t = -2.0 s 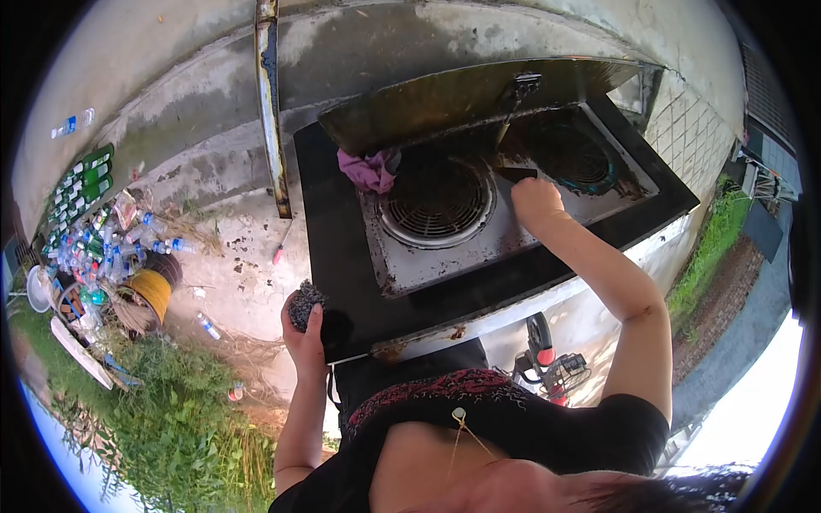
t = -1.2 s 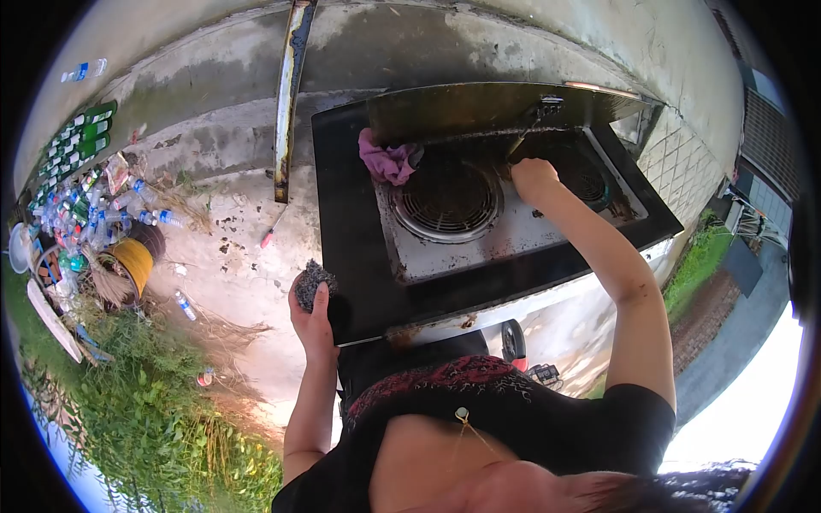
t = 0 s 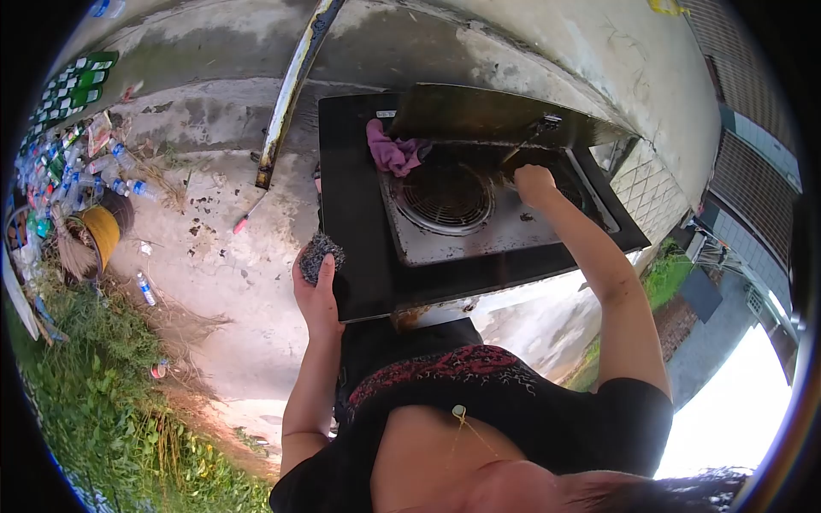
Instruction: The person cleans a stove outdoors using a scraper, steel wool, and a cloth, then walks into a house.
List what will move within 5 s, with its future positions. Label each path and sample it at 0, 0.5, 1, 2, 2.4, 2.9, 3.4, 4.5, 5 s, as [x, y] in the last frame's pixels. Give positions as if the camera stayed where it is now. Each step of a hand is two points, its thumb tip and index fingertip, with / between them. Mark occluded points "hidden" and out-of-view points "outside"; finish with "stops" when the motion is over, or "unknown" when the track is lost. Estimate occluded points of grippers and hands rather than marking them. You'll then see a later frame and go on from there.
wooden-handled metal scraper: [509, 178] [509, 181] hidden hidden hidden [482, 168] hidden hidden [479, 164]
right hand: [528, 188]/[525, 186] [528, 177]/[527, 177] [510, 177]/[508, 176] [483, 169]/[483, 172] [484, 166]/[482, 168] [481, 173]/[481, 167] [469, 165]/[468, 165] [449, 171]/[448, 171] [484, 172]/[480, 172]

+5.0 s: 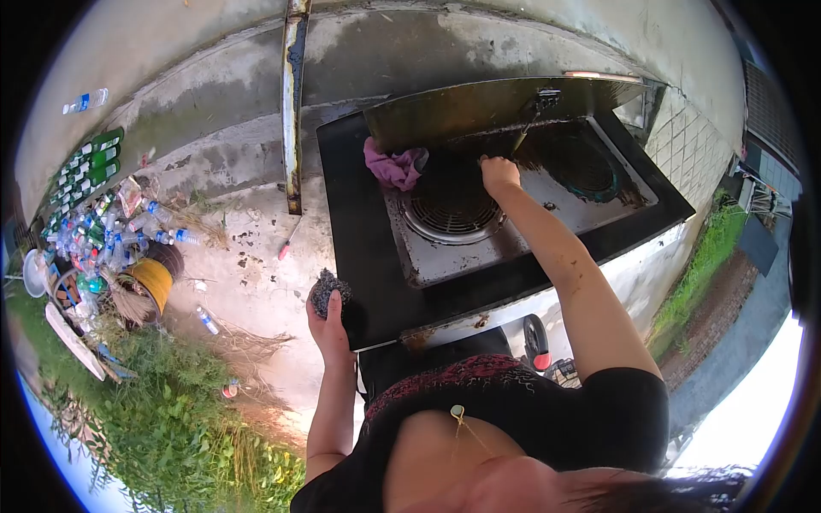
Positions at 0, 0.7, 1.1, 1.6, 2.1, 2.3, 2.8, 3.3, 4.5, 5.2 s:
steel wool ball: [328, 292] [325, 294] [324, 295] [325, 294] [324, 295] [325, 295] [324, 294] [325, 294] [370, 220] [615, 247]
wooden-handled metal scraper: [484, 160] [494, 152] [494, 156] [494, 161] hidden hidden hidden hidden [538, 200] [661, 260]
left hand: [332, 296]/[325, 288] [330, 294]/[321, 286] [330, 292]/[321, 284] [328, 290]/[321, 282] [329, 292]/[321, 284] [328, 290]/[321, 283] [328, 293]/[321, 286] [328, 296]/[321, 288] [381, 227]/[361, 208] [399, 186]/[401, 159]
right hand: [490, 167]/[487, 167] [492, 156]/[497, 158] [493, 160]/[494, 160] [511, 162]/[511, 163] [506, 158]/[506, 158] [512, 160]/[513, 161] [488, 153]/[487, 150] [487, 167]/[487, 165] [543, 216]/[554, 198] [631, 256]/[629, 251]

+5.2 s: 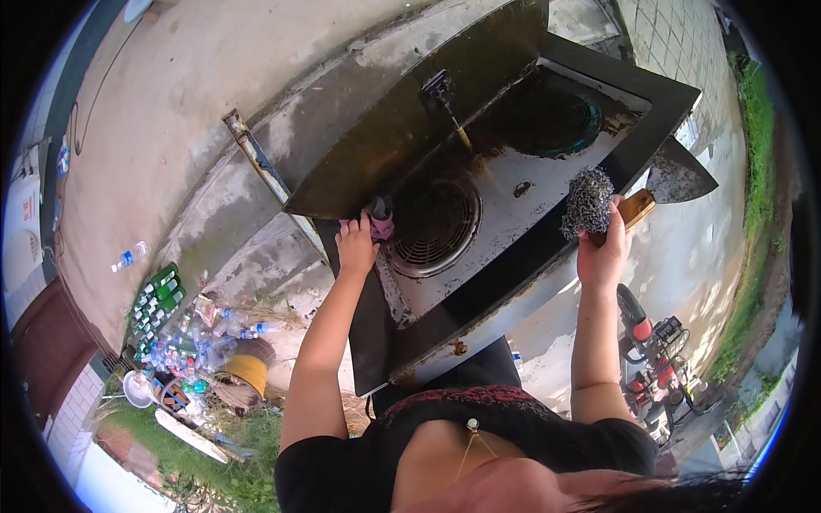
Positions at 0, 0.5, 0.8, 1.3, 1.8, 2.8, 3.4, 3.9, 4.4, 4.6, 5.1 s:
steel wool ball: [588, 204] [607, 218] [612, 223] [612, 230] [611, 234] [612, 224] [605, 224] [568, 208] [348, 341] [325, 343] [321, 356]
wooden-handled metal scraper: [662, 187] [674, 216] [674, 215] [667, 205] [674, 217] [679, 220] [677, 218] [656, 191] [331, 300] [362, 262] [424, 199]
purple and gray cloth: [377, 222] [338, 268] [415, 188] [430, 157] [407, 195] [399, 194] [394, 195] [376, 262] [336, 322] [324, 323] [317, 338]
left hand: [372, 239]/[361, 215] [320, 299]/[325, 277] [426, 203]/[427, 197] [450, 152]/[452, 143] [385, 216]/[391, 214] [411, 203]/[403, 203] [431, 179]/[425, 175] [367, 264]/[361, 263] [362, 348]/[344, 317] [327, 347]/[314, 331] [323, 358]/[308, 351]
right hand: [613, 205]/[613, 198] [631, 239]/[625, 211] [634, 241]/[629, 209] [637, 262]/[622, 206] [632, 240]/[627, 213] [634, 240]/[628, 209] [628, 237]/[627, 215] [588, 214]/[591, 206] [350, 336]/[364, 320] [396, 284]/[385, 255] [447, 204]/[447, 201]

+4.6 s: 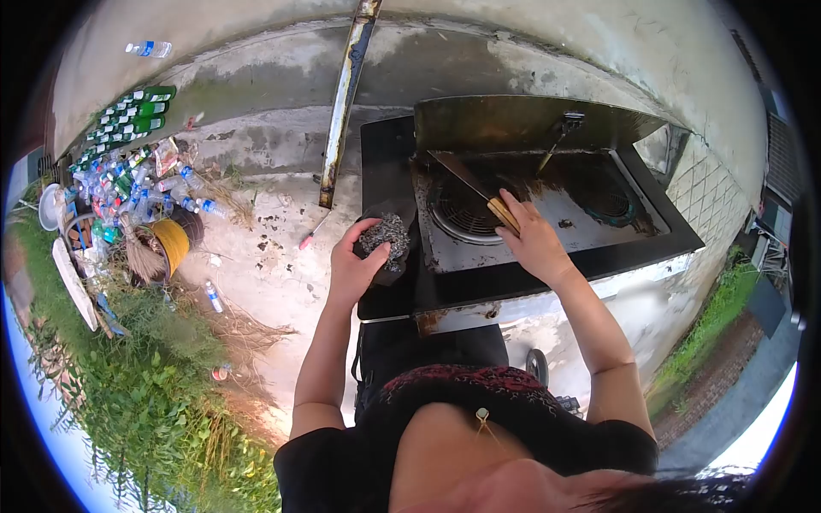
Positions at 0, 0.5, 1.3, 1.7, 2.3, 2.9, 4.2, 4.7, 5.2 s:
steel wool ball: [384, 240] [344, 254] [338, 251] [335, 252] [337, 251] [339, 249] stops
wooden-handled metal scraper: [481, 190] [509, 181] [493, 168] [490, 171] [484, 176] [467, 171] hidden hidden hidden
purple and gray cloth: [390, 221] [347, 233] [339, 226] [336, 228] [331, 227] stops
left hand: [385, 244]/[377, 222] [347, 258]/[330, 242] [334, 256]/[323, 246] [334, 257]/[322, 248] [333, 256]/[323, 246] [338, 257]/[325, 246] [337, 252]/[324, 240] stops
right hand: [502, 225]/[506, 198] [526, 197]/[524, 195] [505, 172]/[505, 174] [504, 172]/[503, 173] [496, 182]/[488, 176] [472, 180]/[467, 175] [457, 184]/[457, 184] [447, 190]/[449, 188] [458, 192]/[459, 190]

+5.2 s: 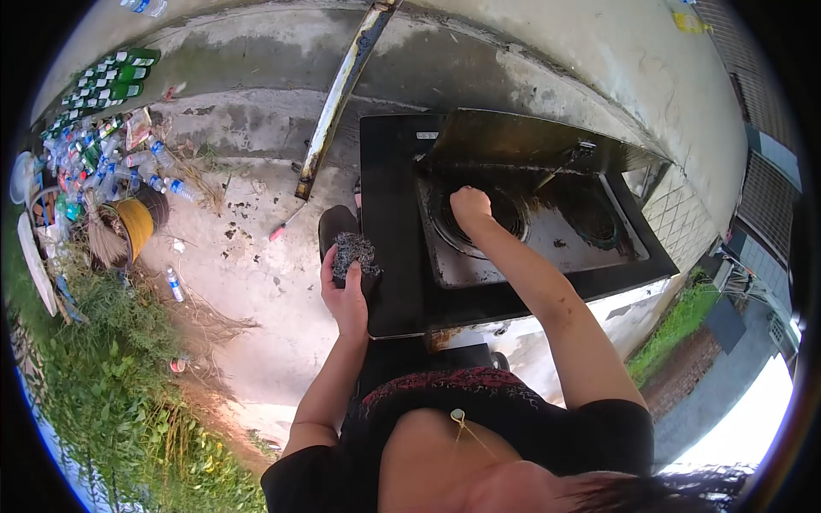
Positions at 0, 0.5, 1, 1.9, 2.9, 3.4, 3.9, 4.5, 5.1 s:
right hand: [464, 204]/[464, 201] [448, 195]/[452, 188] [474, 185]/[474, 181] [460, 190]/[460, 185] [504, 179]/[504, 180] [500, 170]/[499, 169] [523, 174]/[523, 176] stops

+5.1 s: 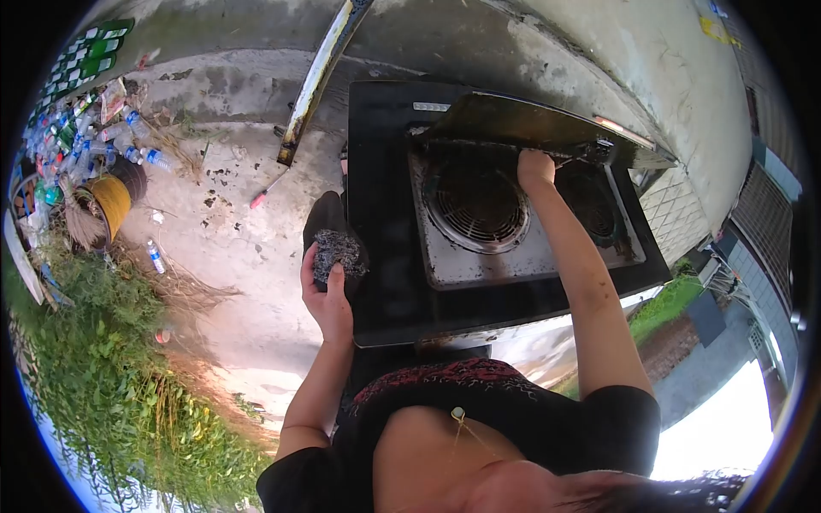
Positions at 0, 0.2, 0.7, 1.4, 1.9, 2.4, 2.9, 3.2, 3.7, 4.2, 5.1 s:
right hand: [527, 160]/[526, 161] [539, 174]/[538, 175] [528, 168]/[533, 164] [515, 176]/[520, 171] [509, 176]/[514, 174] [488, 181]/[493, 175] [489, 178]/[493, 173] [502, 177]/[506, 174] [505, 176]/[509, 174] [488, 177]/[489, 171] [464, 182]/[468, 176]

